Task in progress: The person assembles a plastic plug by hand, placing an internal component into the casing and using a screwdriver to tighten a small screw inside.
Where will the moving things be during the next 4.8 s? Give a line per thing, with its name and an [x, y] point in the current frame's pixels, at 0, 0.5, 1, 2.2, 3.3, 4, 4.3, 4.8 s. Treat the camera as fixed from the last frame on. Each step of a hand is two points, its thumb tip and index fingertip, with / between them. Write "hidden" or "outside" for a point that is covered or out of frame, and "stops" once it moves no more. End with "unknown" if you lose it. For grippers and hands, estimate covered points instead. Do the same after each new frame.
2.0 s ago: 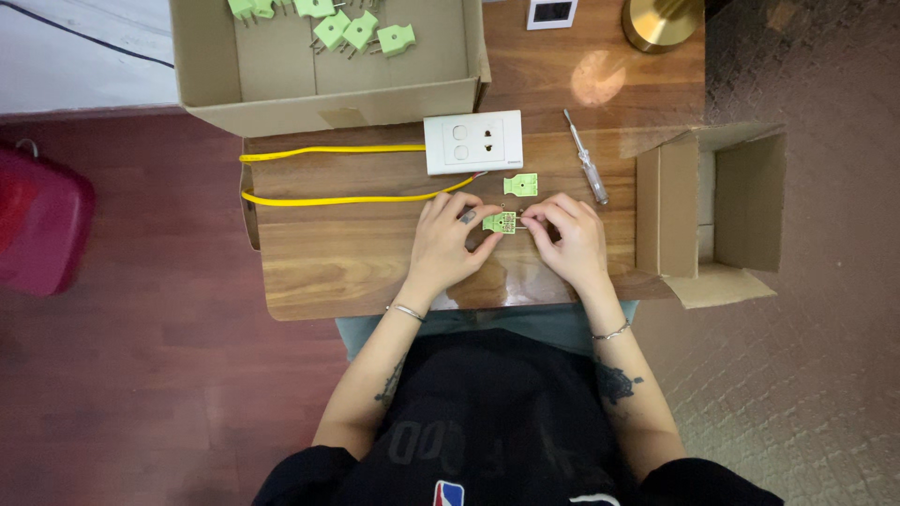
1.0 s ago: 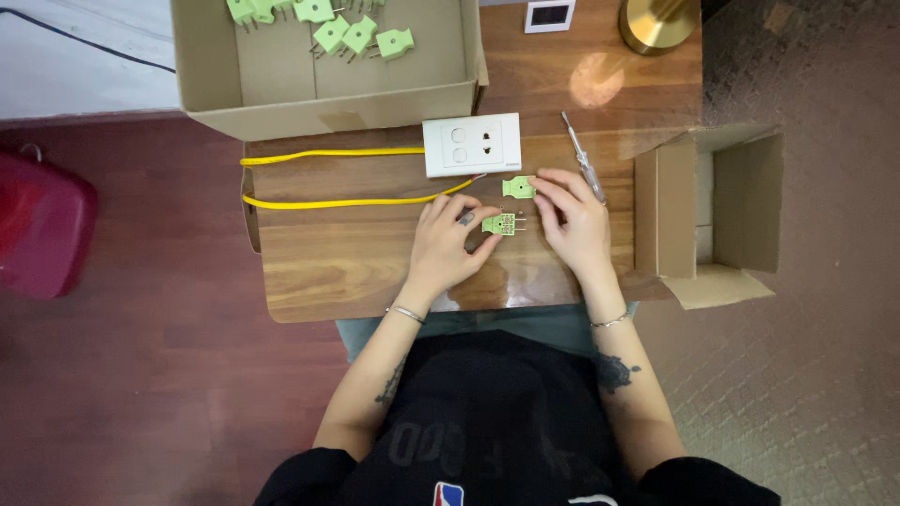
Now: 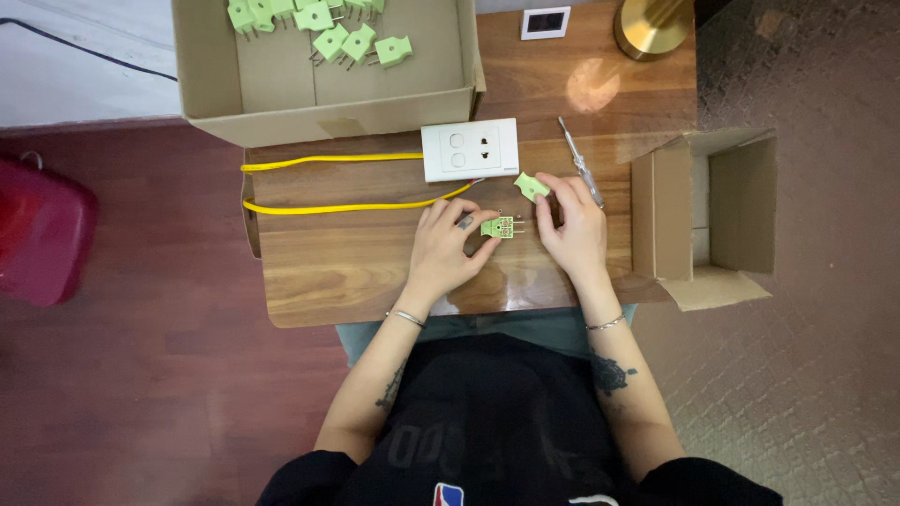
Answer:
green plug cover: [532, 186] [528, 187] [528, 190] [497, 227] stops
left hand: [496, 242]/[495, 218] [496, 243]/[496, 221] [495, 243]/[496, 221] [491, 245]/[496, 210] [494, 236]/[487, 227] [490, 245]/[488, 229] [475, 229]/[494, 219] [470, 224]/[475, 223]
right hand: [540, 199]/[536, 177] [529, 202]/[538, 175] [529, 204]/[537, 180] [503, 240]/[504, 218] stops

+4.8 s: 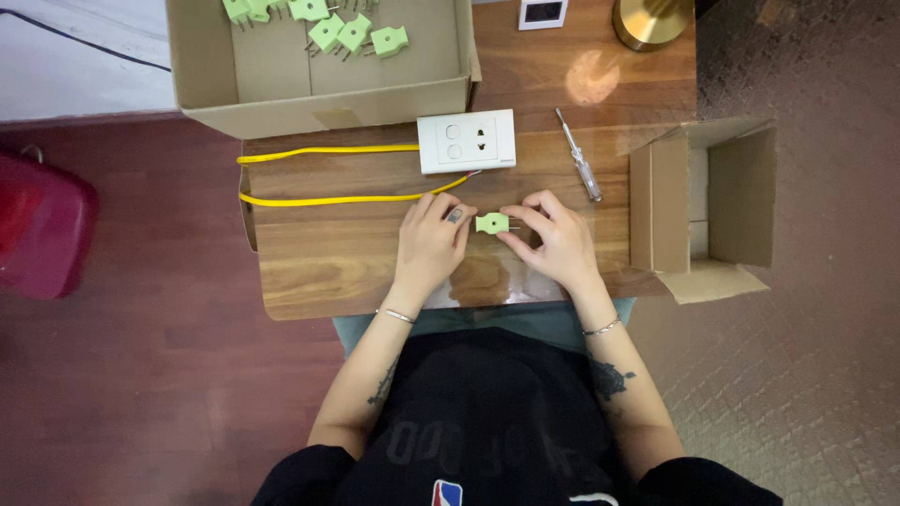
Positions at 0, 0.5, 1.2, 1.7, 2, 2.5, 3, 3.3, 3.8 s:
left hand: [467, 217]/[472, 216] [469, 213]/[470, 210] [476, 219]/[474, 216] [492, 228]/[490, 222] [492, 233]/[491, 221] [489, 237]/[486, 231] stops

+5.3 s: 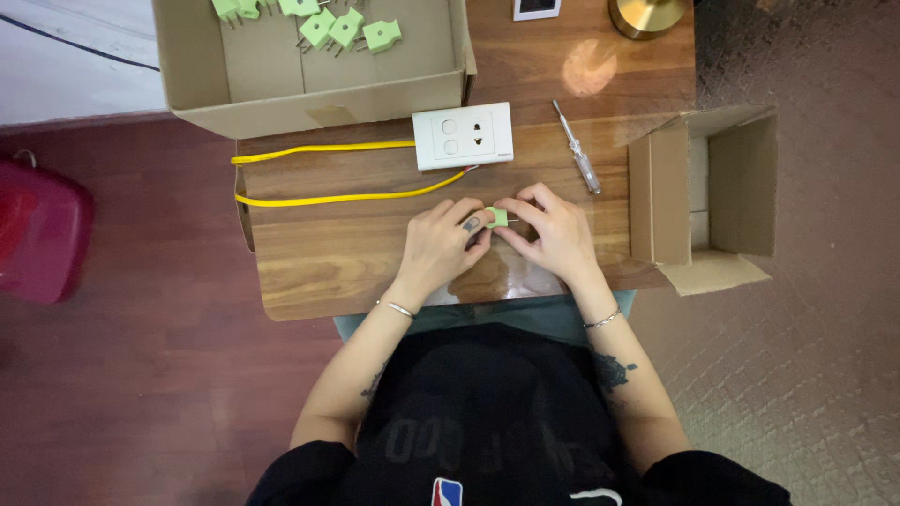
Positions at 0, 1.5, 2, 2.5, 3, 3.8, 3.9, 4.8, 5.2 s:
clear-handled screwdriver: [577, 149] [577, 122] [573, 212] [539, 203] [532, 211] [528, 215] [532, 215] [571, 152] [578, 144]
right hand: [500, 229]/[499, 206] [581, 148]/[572, 132] [545, 193]/[553, 183] [500, 212]/[505, 212] [500, 211]/[502, 217] [495, 215]/[499, 221] [497, 216]/[500, 220] [553, 182]/[579, 138] [580, 173]/[588, 140]

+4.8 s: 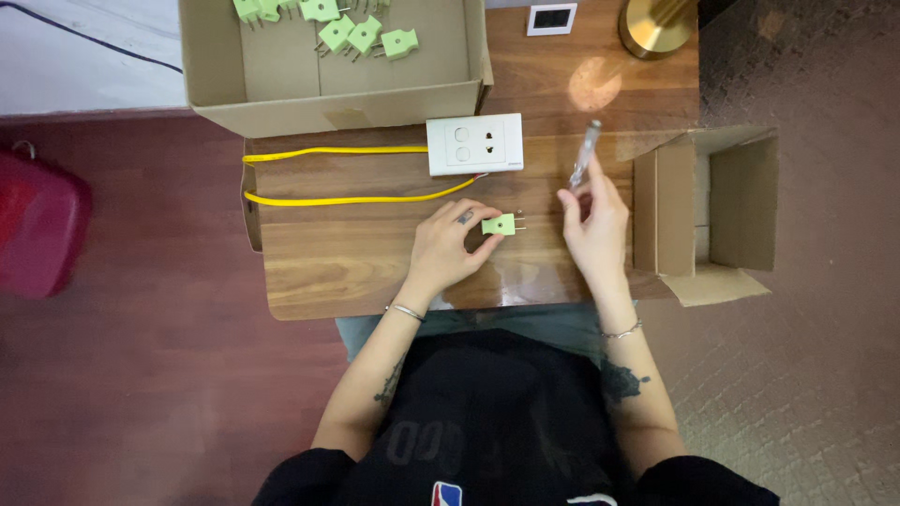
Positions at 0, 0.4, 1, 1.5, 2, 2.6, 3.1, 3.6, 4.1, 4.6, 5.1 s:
green plug body with metal prongs: [499, 225] [500, 225] [500, 228] [504, 233] [497, 216] [497, 195] stops
green plug cover: [499, 224] [500, 224] [500, 226] [504, 231] [496, 216] [497, 195] stops
small screw: [519, 212] [519, 212] [519, 212] [519, 212] [519, 213] [519, 213] [516, 195] [503, 203] [501, 208] [500, 206] [496, 201]
left hand: [497, 238]/[497, 219] [499, 239]/[497, 218] [500, 240]/[499, 220] [491, 243]/[500, 230] [496, 231]/[497, 212] [494, 208]/[493, 197] stops
right hand: [562, 192]/[589, 150] [587, 184]/[595, 153] [543, 213]/[544, 212] [510, 247]/[515, 223] [536, 214]/[528, 201] [522, 218]/[524, 208] [521, 201]/[516, 197] [509, 204]/[504, 203] [505, 206]/[506, 208] [503, 206]/[506, 206] [544, 184]/[537, 173]

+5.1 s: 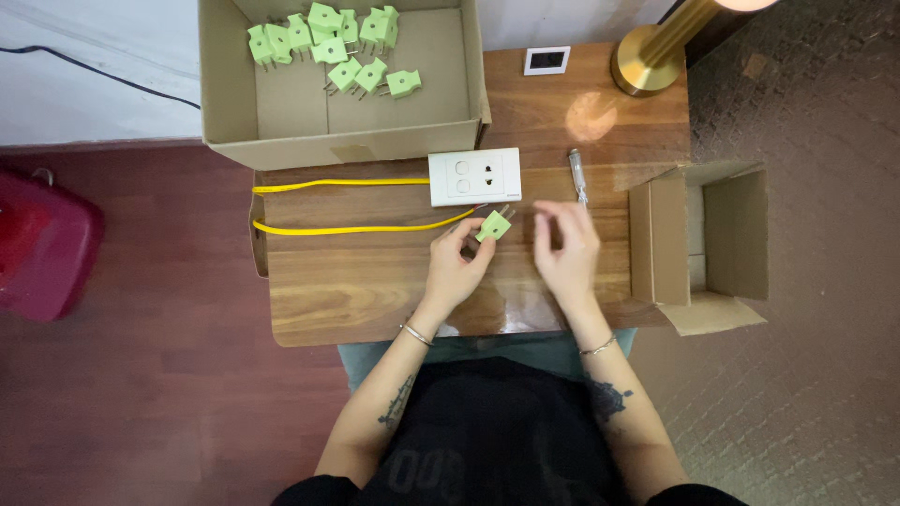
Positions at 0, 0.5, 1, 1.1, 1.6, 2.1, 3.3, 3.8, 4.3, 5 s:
clear-handled screwdriver: [579, 188] [581, 188] [582, 209] [578, 220] [547, 248] [539, 249] [535, 247] stops
right hand: [541, 215]/[534, 205] [576, 188]/[589, 167] [574, 217]/[589, 206] [571, 226]/[583, 215] [547, 252]/[560, 250] [539, 258]/[546, 256] [538, 253]/[545, 248] [541, 259]/[551, 253] [532, 260]/[536, 246] [528, 256]/[538, 236]

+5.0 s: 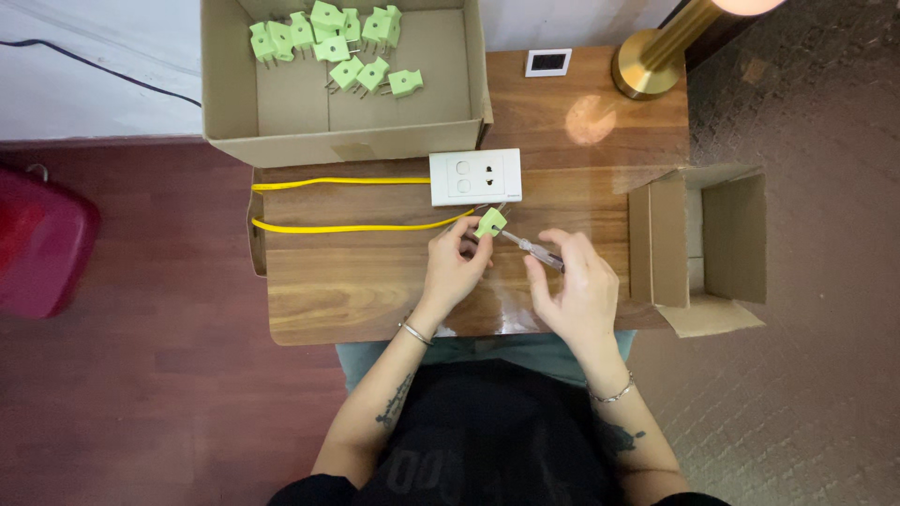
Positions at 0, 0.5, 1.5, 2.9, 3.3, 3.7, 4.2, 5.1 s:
right hand: [530, 258]/[539, 238] [542, 256]/[540, 236] [533, 260]/[539, 231] [534, 254]/[537, 243] [531, 262]/[537, 249] [526, 260]/[535, 254] [525, 257]/[543, 249] [535, 262]/[540, 257]

